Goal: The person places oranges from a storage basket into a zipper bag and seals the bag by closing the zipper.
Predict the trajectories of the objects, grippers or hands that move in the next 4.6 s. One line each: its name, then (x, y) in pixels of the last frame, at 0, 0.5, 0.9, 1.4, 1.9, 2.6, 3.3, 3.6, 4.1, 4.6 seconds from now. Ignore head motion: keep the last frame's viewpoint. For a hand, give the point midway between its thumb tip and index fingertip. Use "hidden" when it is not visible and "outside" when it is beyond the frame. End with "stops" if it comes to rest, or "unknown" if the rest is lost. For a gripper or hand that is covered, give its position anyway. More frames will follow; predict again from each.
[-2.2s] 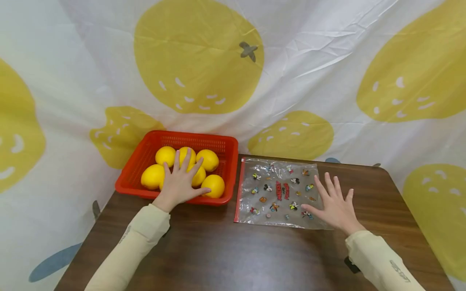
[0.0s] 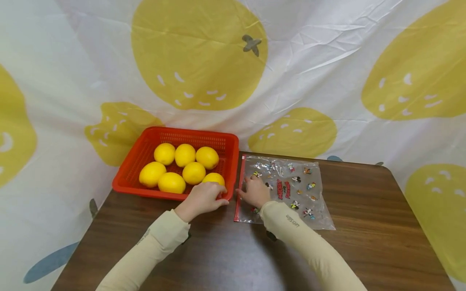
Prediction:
clear zipper bag with red seal: (282, 192) (282, 192) (282, 192) (285, 190) (288, 189) (292, 186) (292, 183) stops
left hand: (231, 195) (231, 196) (231, 196) (231, 196) (231, 196) (231, 196) (231, 196) (231, 196) (257, 167) (268, 164)
right hand: (243, 183) (241, 191) (242, 191) (247, 188) (254, 185) (264, 180) (275, 177) (281, 176) stops

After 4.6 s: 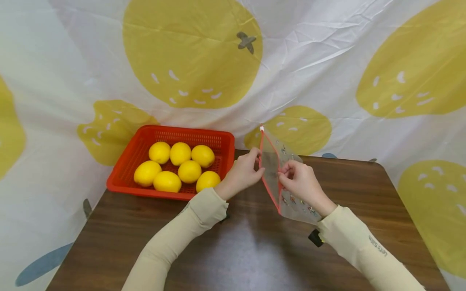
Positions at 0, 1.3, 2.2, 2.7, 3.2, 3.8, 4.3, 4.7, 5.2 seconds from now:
left hand: (264, 161) (252, 162) (261, 166) (234, 164) (219, 171) (219, 179) stops
right hand: (281, 174) (303, 158) (289, 158) (282, 162) (282, 164) (280, 166) unknown

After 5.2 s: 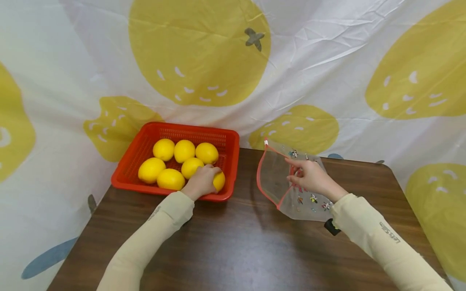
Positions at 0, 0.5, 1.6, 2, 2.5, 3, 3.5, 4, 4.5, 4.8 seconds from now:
yellow citrus fruit: (215, 181) (214, 179) (220, 168) (232, 165) (254, 167) (264, 168) (265, 170) (266, 170) (270, 178) (296, 186)
left hand: (224, 179) (223, 177) (223, 163) (233, 159) (254, 161) (265, 162) (268, 164) (270, 165) (271, 165) (266, 161)
right hand: (285, 167) (287, 167) (287, 165) (286, 165) (286, 165) (288, 168) (287, 167) (286, 164) (285, 162) (288, 156)

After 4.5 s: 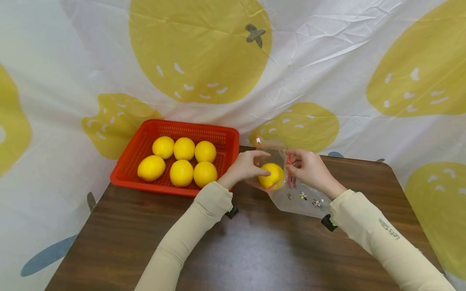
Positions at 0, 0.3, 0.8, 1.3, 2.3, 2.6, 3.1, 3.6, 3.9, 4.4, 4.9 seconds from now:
clear zipper bag with red seal: (291, 179) (291, 178) (297, 172) stops
yellow citrus fruit: (271, 176) (298, 184) (309, 177) stops
yellow citrus fruit: (205, 174) (205, 174) (205, 174) (205, 174) (206, 175) (205, 175) (205, 175) (205, 175) (205, 176) (207, 174) (212, 167)
left hand: (271, 163) (266, 159) (241, 152) (216, 151) (217, 167) (215, 170) (216, 172) (216, 173) (217, 172) (218, 171) (221, 164)
right hand: (285, 160) (289, 154) (296, 148) stops

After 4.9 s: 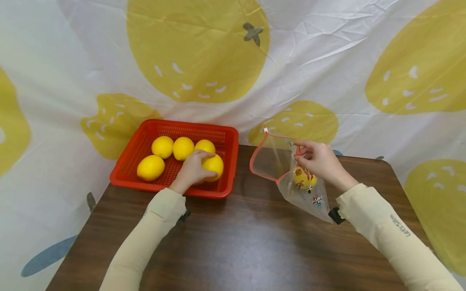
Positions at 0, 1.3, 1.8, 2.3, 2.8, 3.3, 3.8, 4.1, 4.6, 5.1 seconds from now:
yellow citrus fruit: (305, 177) (305, 177) (305, 177) (306, 176) (306, 176) (313, 170) stops
yellow citrus fruit: (211, 167) (254, 154) (267, 161) (269, 164) (271, 175) (291, 175) stops
yellow citrus fruit: (180, 171) (180, 171) (180, 171) (180, 171) (180, 171) (180, 171) (180, 171) (180, 171) (180, 171) (193, 173)
left hand: (220, 164) (259, 151) (271, 157) (274, 159) (273, 155) (250, 146) (215, 146) (205, 151) (204, 160) (205, 166)
right hand: (294, 150) (292, 151) (293, 151) (293, 150) (294, 149) (305, 141) stops

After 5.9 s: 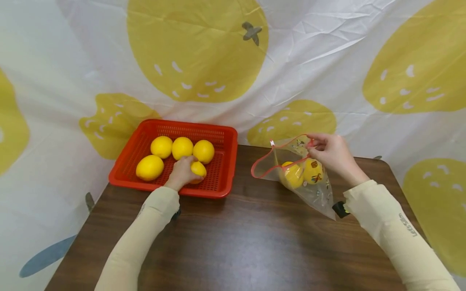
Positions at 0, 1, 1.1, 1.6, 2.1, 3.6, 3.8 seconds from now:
yellow citrus fruit: (194, 172) (208, 161) (212, 160) (242, 155) (264, 153) (279, 180) (279, 180)
left hand: (205, 167) (216, 156) (221, 155) (248, 150) (267, 147) (277, 148) (260, 144)

